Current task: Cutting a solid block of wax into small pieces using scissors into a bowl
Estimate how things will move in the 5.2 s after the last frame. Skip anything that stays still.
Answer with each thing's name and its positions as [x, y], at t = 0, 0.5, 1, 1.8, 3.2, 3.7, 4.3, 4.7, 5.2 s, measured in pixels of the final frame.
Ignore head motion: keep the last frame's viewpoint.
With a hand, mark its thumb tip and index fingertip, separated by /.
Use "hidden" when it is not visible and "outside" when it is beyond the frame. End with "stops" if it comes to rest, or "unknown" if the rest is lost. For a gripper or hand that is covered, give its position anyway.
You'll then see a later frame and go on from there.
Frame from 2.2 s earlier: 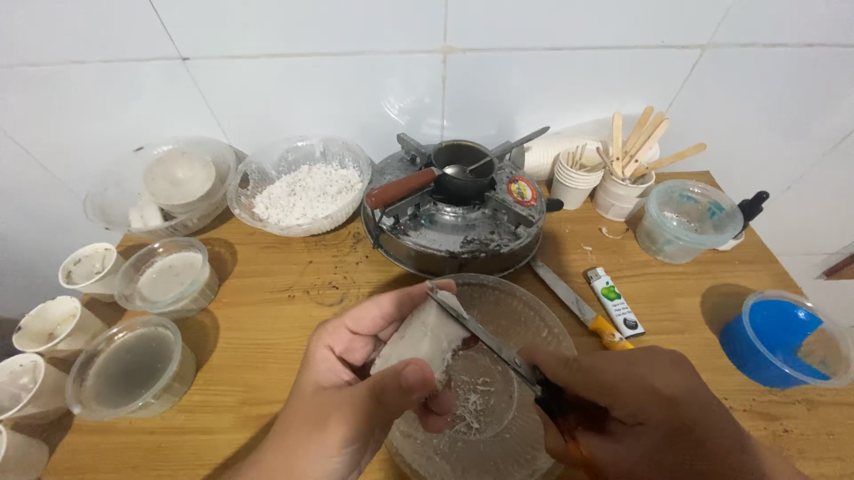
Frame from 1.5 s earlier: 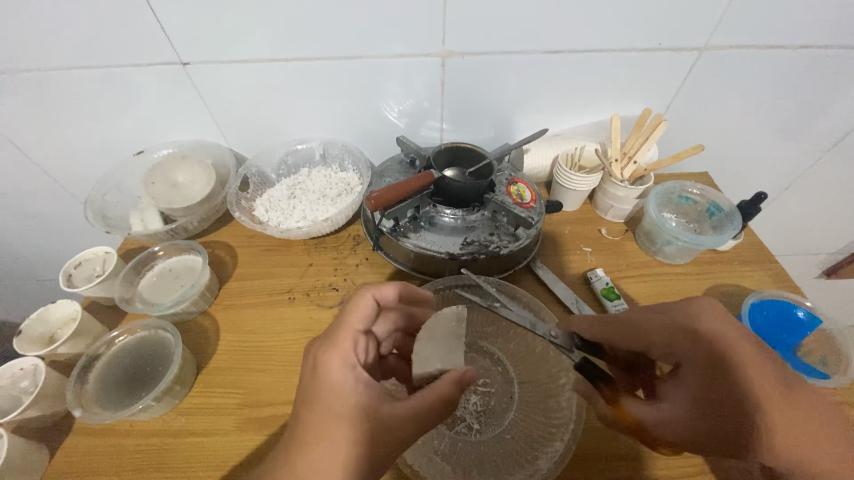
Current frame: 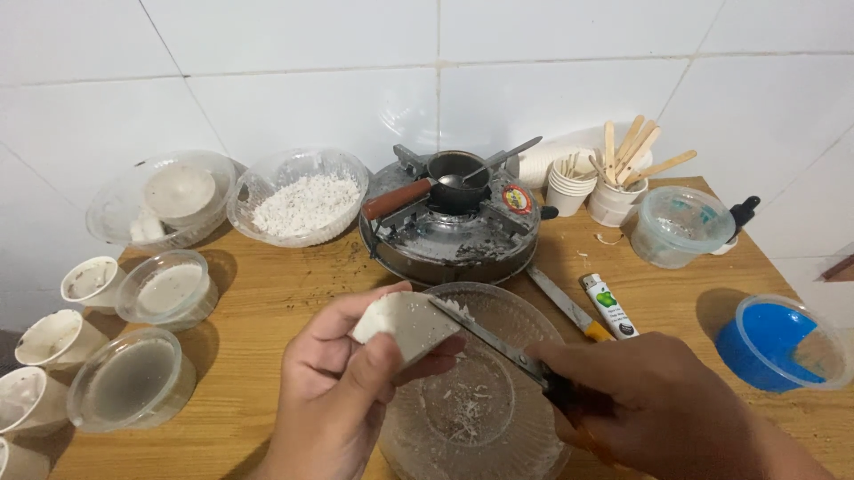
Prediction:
white wax block: [408, 324] [418, 326] [414, 324] [421, 329] [425, 355] [424, 359] [395, 384] [377, 299] [409, 322]
scissors with black and orange handles: [528, 367] [518, 364] [517, 364] [512, 363] [502, 367] [502, 373] [525, 353] [524, 353] [517, 351]
left hand: [383, 342]/[404, 298] [390, 336]/[416, 279] [377, 331]/[407, 274] [382, 319]/[426, 275] [395, 314]/[447, 287] [399, 319]/[457, 294] [380, 342]/[425, 253] [348, 303]/[368, 250] [409, 358]/[382, 306]
right hand: [561, 401]/[521, 357] [532, 405]/[497, 362] [554, 406]/[519, 355] [542, 418]/[508, 354] [531, 414]/[499, 355] [514, 414]/[491, 361] [526, 397]/[523, 367] [518, 405]/[504, 377] [508, 406]/[517, 347]

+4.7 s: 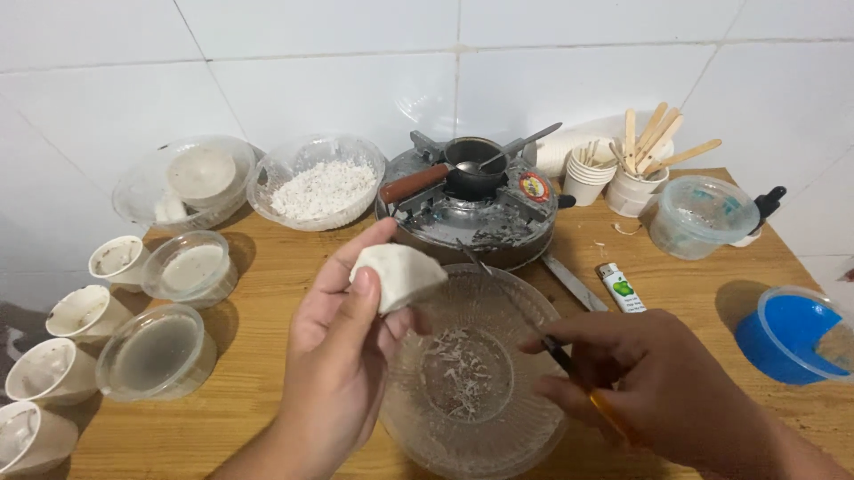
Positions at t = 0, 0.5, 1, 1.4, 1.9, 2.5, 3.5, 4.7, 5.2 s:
white wax block: [399, 275] [431, 297] [445, 313] [437, 309] [413, 284] [438, 293] [440, 294] [422, 285] [423, 286]
scissors with black and orange handles: [542, 336] [536, 331] [529, 337] [528, 339] [535, 345] [537, 345] [521, 356] stops
left hand: [372, 277]/[390, 228] [430, 332]/[404, 282] [448, 357]/[416, 310] [441, 352]/[409, 300] [419, 320]/[392, 245] [432, 318]/[417, 230] [446, 320]/[435, 253] [441, 322]/[418, 255] [436, 318]/[415, 253]
right hand: [535, 386]/[520, 359] [526, 385]/[536, 328] [547, 381]/[525, 325] [547, 381]/[527, 326] [531, 391]/[523, 361] [528, 392]/[528, 342] [523, 402]/[516, 345] [541, 401]/[509, 352] [549, 389]/[518, 348]

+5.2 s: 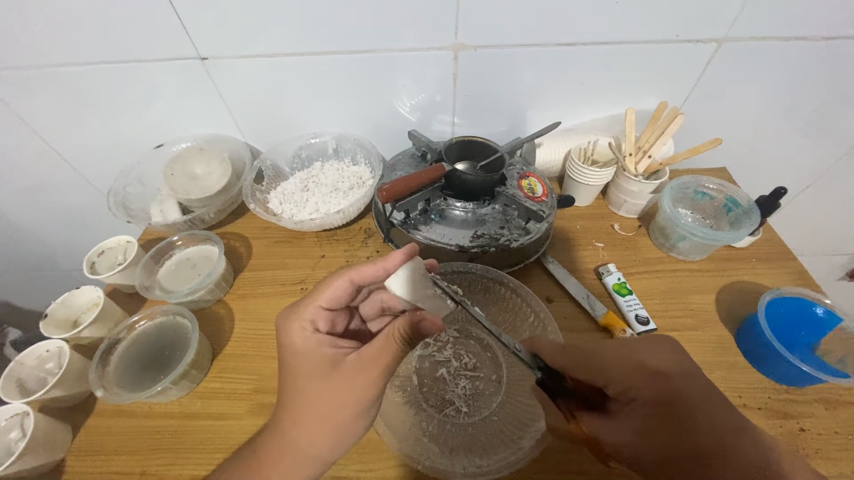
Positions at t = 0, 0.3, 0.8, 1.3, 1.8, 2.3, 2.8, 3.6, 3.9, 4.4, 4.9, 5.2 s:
white wax block: [418, 288] [424, 291] [407, 295] [421, 311] [416, 309] [431, 323] [428, 321] [426, 324] [441, 344] [415, 313] [429, 321] [418, 308]
scissors with black and orange handles: [523, 355] [517, 359] [509, 357] [509, 366] [514, 372] [512, 375] [510, 373] [510, 374] [509, 377] [517, 369] stops
left hand: [431, 321]/[409, 255] [440, 328]/[417, 260] [417, 326]/[393, 267] [427, 338]/[409, 277] [425, 343]/[392, 305] [430, 351]/[406, 323] [427, 349]/[408, 321] [441, 348]/[412, 339] [452, 365]/[403, 369] [414, 342]/[406, 289] [402, 318]/[406, 281] [422, 346]/[399, 255]
right hand: [546, 392]/[515, 350] [529, 403]/[507, 359] [526, 395]/[492, 361] [523, 411]/[493, 361] [524, 416]/[496, 369] [516, 420]/[497, 364] [524, 416]/[502, 376] [534, 416]/[500, 379] [526, 421]/[489, 383] [524, 415]/[503, 374] [524, 412]/[506, 358] [517, 416]/[503, 356]

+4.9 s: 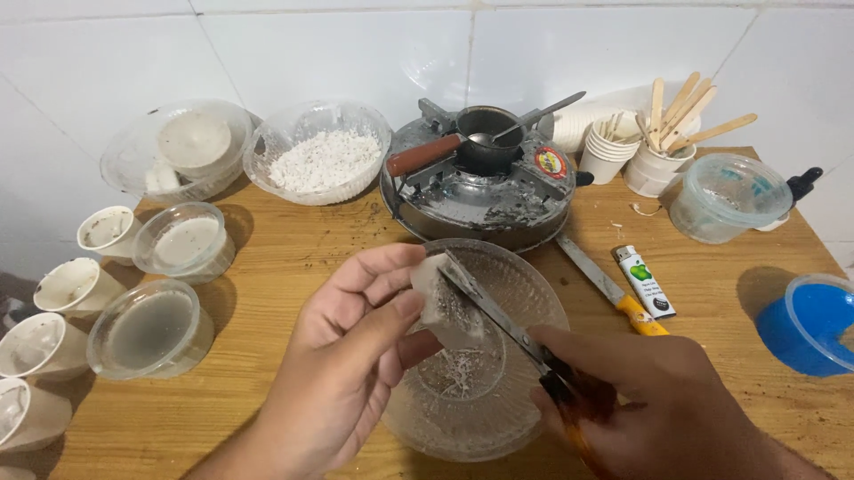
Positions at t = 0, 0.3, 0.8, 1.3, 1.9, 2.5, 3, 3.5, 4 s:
white wax block: [444, 301] [433, 287] [425, 317] [429, 321] [420, 306] [424, 306] [410, 296] stops
left hand: [416, 297]/[420, 258] [439, 328]/[413, 230] [464, 375]/[399, 308] [455, 363]/[403, 313] [438, 341]/[396, 302] [440, 341]/[394, 302] [423, 328]/[384, 294] [421, 325]/[388, 286] [419, 320]/[386, 285]
right hand: [541, 397]/[523, 341] [534, 401]/[521, 339] [534, 414]/[513, 348] [532, 412]/[512, 343] [547, 407]/[512, 352] [539, 410]/[509, 356] [549, 406]/[510, 356] [540, 418]/[522, 351] [556, 411]/[523, 354]

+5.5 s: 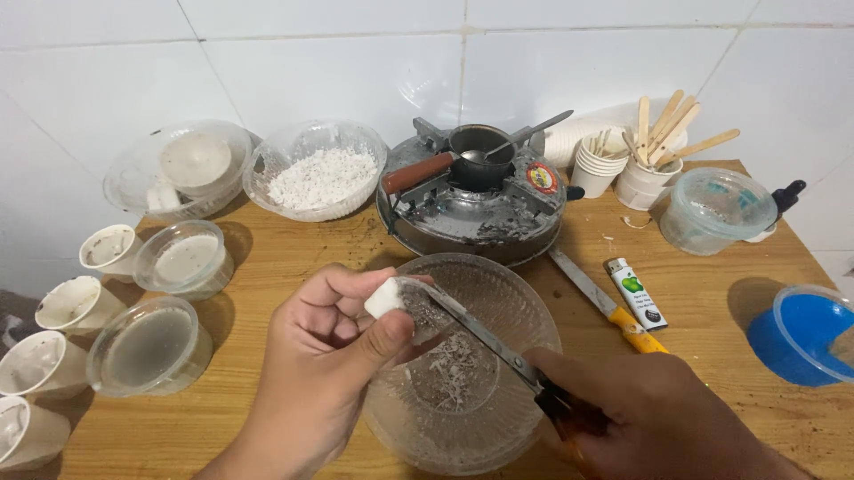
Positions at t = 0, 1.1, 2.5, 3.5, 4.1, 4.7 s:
white wax block: [411, 308] [411, 312] [417, 312] [417, 306] [414, 301] [429, 300]
left hand: [402, 321]/[388, 289] [403, 334]/[394, 291] [402, 327]/[402, 281] [394, 315]/[401, 273] [408, 318]/[402, 267] [426, 342]/[404, 259]
right hand: [570, 423]/[518, 362] [553, 410]/[516, 363] [544, 415]/[517, 361] [565, 413]/[522, 357] [561, 405]/[519, 354] [536, 414]/[514, 355]

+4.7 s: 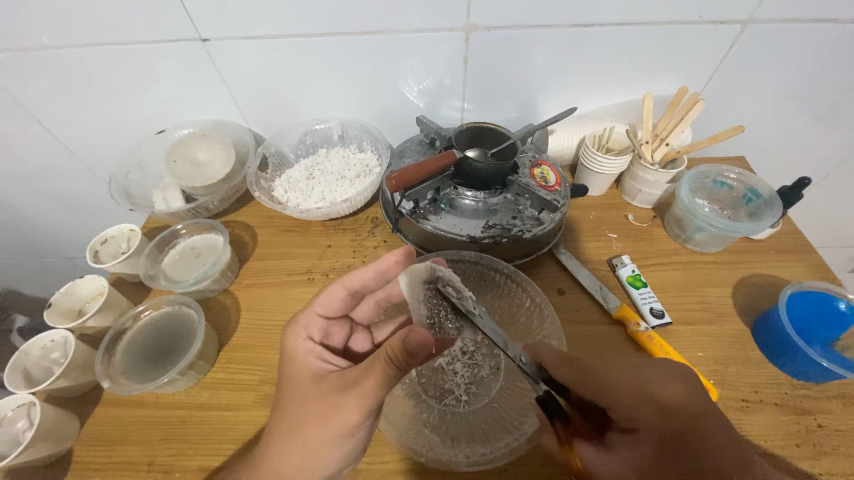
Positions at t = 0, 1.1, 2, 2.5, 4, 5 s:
white wax block: [434, 299] [426, 293] [419, 295] [432, 308] [437, 316] [441, 320]
left hand: [431, 340]/[409, 258] [422, 328]/[403, 267] [425, 333]/[394, 265] [456, 360]/[419, 257] [453, 356]/[430, 271] [447, 354]/[435, 274]
right hand: [540, 412]/[519, 352] [570, 423]/[521, 357] [537, 411]/[516, 358] [532, 425]/[509, 366] [524, 417]/[505, 364] [537, 422]/[514, 363]

